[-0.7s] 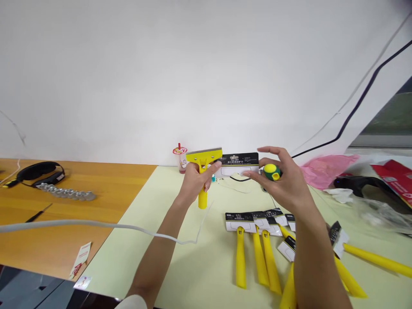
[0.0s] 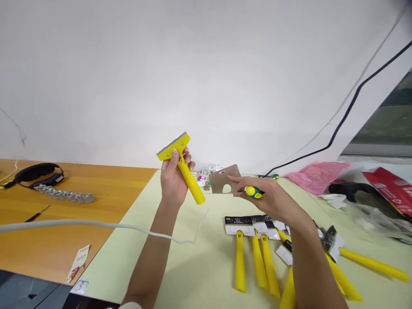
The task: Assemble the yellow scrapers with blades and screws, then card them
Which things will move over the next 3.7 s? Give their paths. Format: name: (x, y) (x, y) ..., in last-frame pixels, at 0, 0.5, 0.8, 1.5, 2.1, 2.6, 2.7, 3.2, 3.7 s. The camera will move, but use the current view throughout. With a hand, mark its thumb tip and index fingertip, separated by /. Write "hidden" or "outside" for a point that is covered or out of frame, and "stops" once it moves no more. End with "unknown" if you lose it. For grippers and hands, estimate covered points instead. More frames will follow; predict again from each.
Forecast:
yellow scraper with blade: (182, 163) (173, 158) (196, 161) (216, 185) (217, 194) (214, 181) (215, 181) (210, 193) (206, 189)
folding cardboard packaging card: (225, 179) (222, 188) (221, 180) (216, 179) (211, 181) (218, 172) (218, 171) (205, 205) (205, 194)
green and yellow screwdriver: (253, 192) (252, 199) (254, 196) (248, 188) (246, 186) (228, 190) (228, 189) (231, 190) (229, 199)
left hand: (179, 145)/(182, 150) (162, 145)/(167, 142) (190, 151)/(192, 146) (211, 167)/(205, 172) (212, 177)/(211, 179) (209, 173)/(207, 167) (211, 179)/(209, 165) (191, 176)/(203, 188) (186, 160)/(204, 175)
right hand: (237, 192)/(236, 196) (237, 199)/(236, 205) (236, 193)/(233, 197) (226, 186)/(235, 188) (223, 181)/(231, 184) (209, 192)/(212, 190) (210, 191)/(211, 189) (221, 190)/(220, 188) (215, 200)/(211, 194)

